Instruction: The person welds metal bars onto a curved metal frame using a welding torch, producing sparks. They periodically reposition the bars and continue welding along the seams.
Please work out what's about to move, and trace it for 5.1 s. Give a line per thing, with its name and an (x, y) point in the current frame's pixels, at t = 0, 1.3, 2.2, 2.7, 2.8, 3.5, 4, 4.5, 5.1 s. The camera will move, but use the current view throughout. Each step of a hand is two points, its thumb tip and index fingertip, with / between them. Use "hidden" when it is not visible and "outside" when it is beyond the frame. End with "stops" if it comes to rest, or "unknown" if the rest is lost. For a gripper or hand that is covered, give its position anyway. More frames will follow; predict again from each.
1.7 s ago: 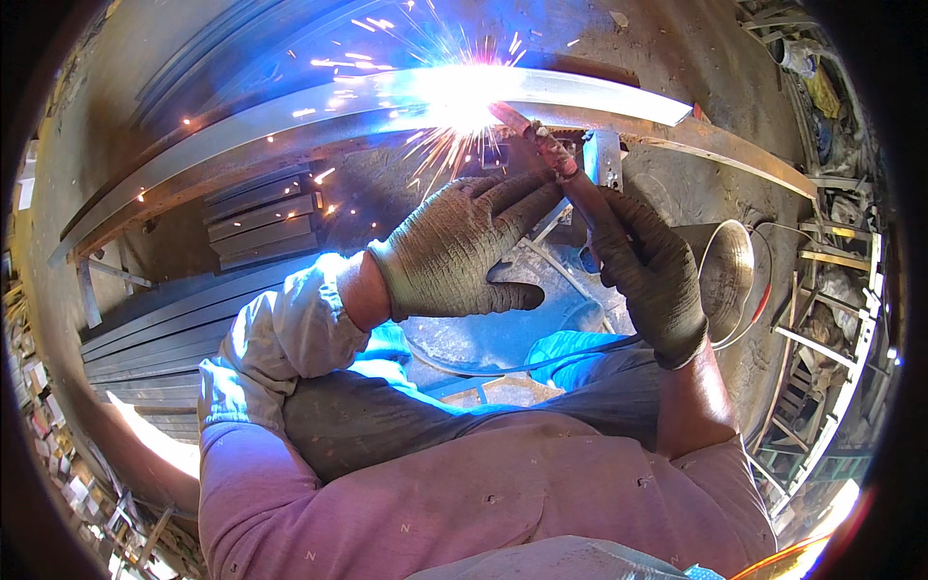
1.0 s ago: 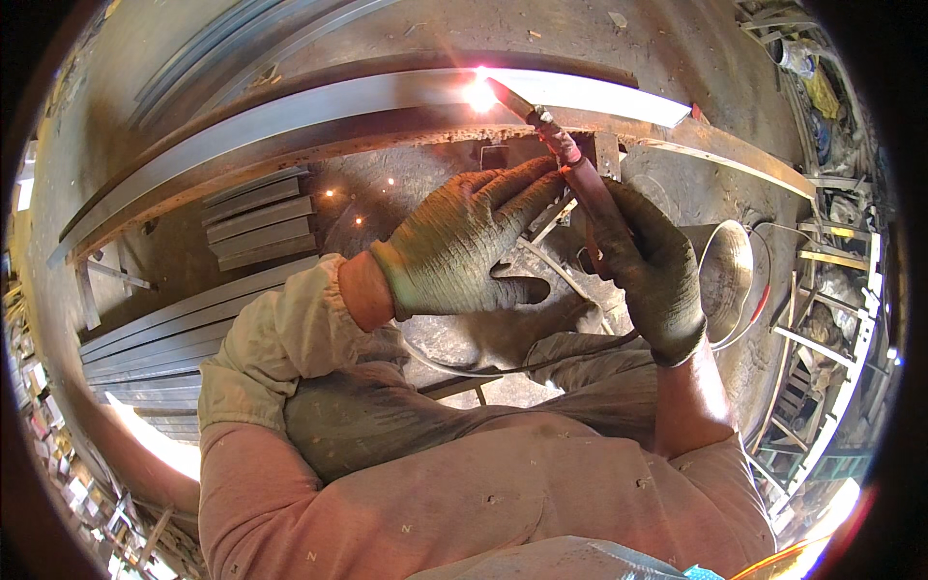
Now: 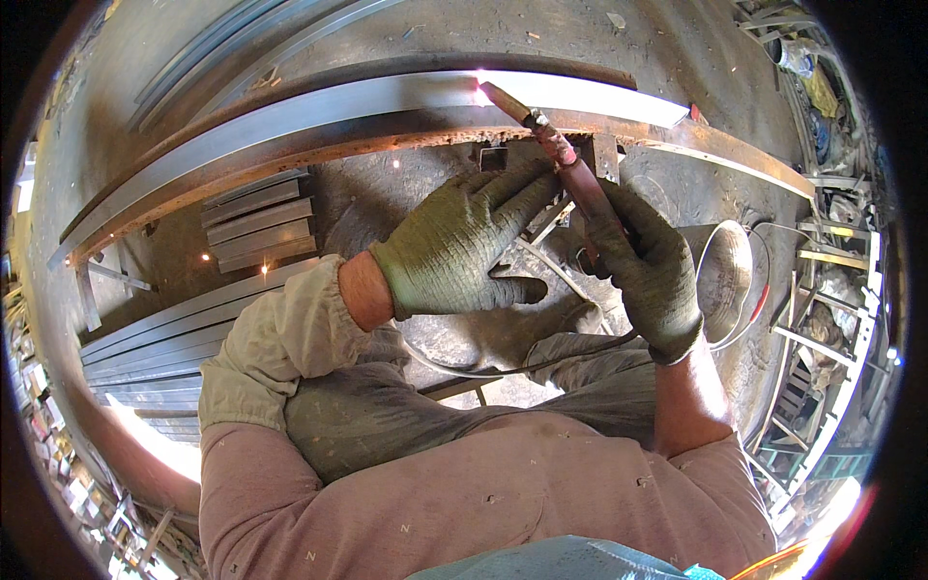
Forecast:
welding torch with red handle: (568, 161) (569, 161) (569, 163) (569, 162) (570, 162) (571, 180) (570, 180) (610, 154) (619, 151)
left hand: (528, 285)/(557, 181) (526, 285)/(562, 180) (531, 288)/(562, 177) (530, 290)/(557, 172) (530, 289)/(558, 173) (525, 301)/(559, 188) (529, 301)/(559, 188) (376, 143)/(334, 86) (338, 117)/(298, 90)
right hand: (592, 219)/(591, 191) (593, 219)/(588, 190) (593, 221)/(590, 195) (591, 220)/(588, 191) (591, 220)/(588, 191) (594, 230)/(586, 206) (591, 230)/(583, 202) (630, 212)/(621, 188) (637, 205)/(633, 183)

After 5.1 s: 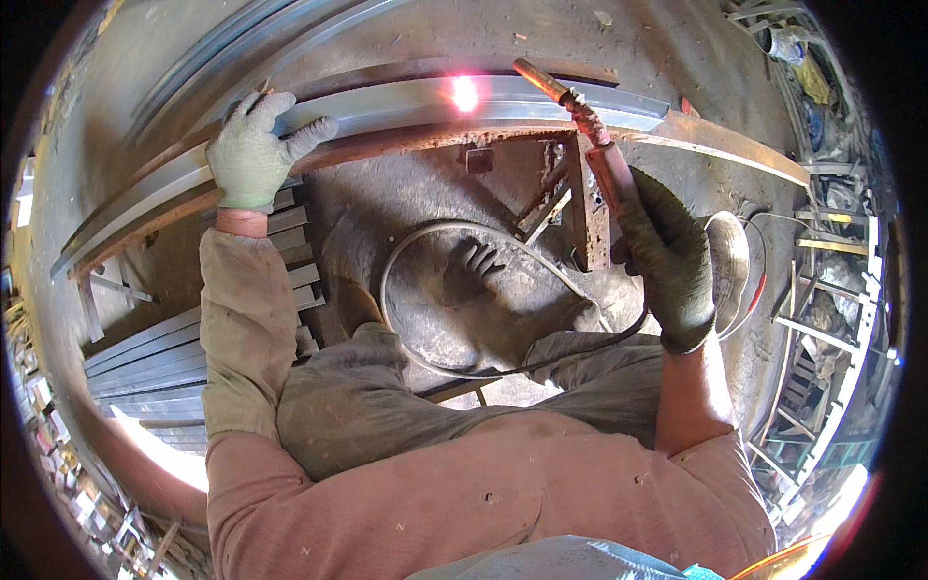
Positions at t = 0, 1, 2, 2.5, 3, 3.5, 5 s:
welding torch with red handle: (602, 146) (570, 160) (555, 160) (554, 165) (554, 167) (552, 169) (552, 179)
left hand: (326, 128)/(287, 103) (381, 160)/(352, 97) (527, 284)/(543, 172) (520, 289)/(545, 171) (514, 291)/(541, 175) (513, 292)/(545, 178) (521, 303)/(543, 185)
right hand: (621, 199)/(618, 178) (597, 222)/(594, 191) (579, 211)/(575, 182) (580, 217)/(574, 191) (578, 217)/(574, 188) (578, 218)/(571, 192) (580, 226)/(570, 199)

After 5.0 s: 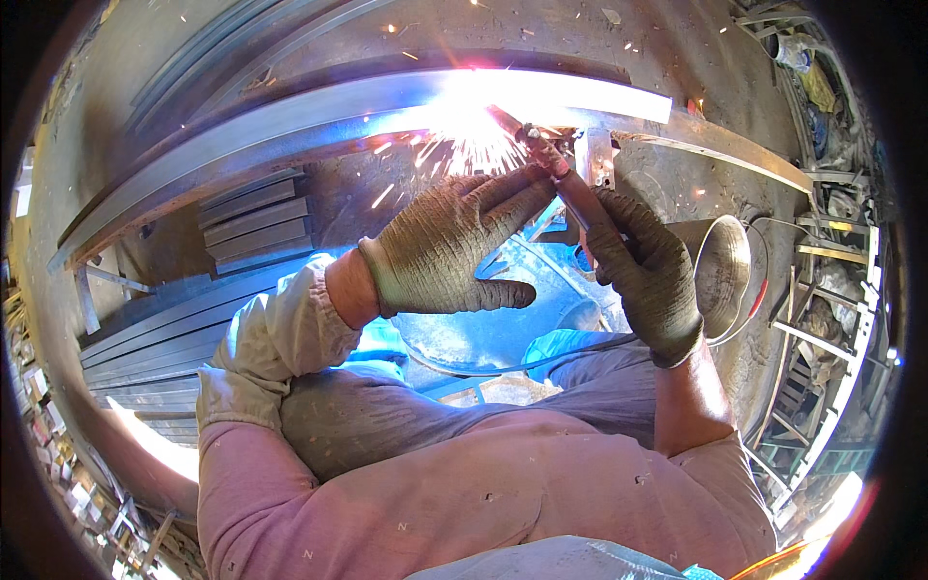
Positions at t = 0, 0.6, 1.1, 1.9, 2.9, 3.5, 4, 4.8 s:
welding torch with red handle: (564, 175) (570, 154) (565, 152) (614, 135) (632, 138) (636, 146) (601, 160) (582, 157)
long silver square metal tube: (386, 94) (386, 94) (386, 94) (388, 92) (406, 118) (404, 93) stops
left hand: (528, 300)/(554, 182) (536, 278)/(567, 151) (528, 268)/(561, 157) (329, 131)/(298, 79) (317, 152)/(289, 105) (322, 128)/(298, 85) (433, 193)/(425, 104) (552, 283)/(575, 172)
right hand: (590, 225)/(581, 197) (597, 212)/(589, 184) (589, 211)/(586, 183) (624, 191)/(620, 166) (652, 187)/(644, 173) (649, 201)/(643, 178) (623, 213)/(613, 191) (604, 212)/(600, 184)

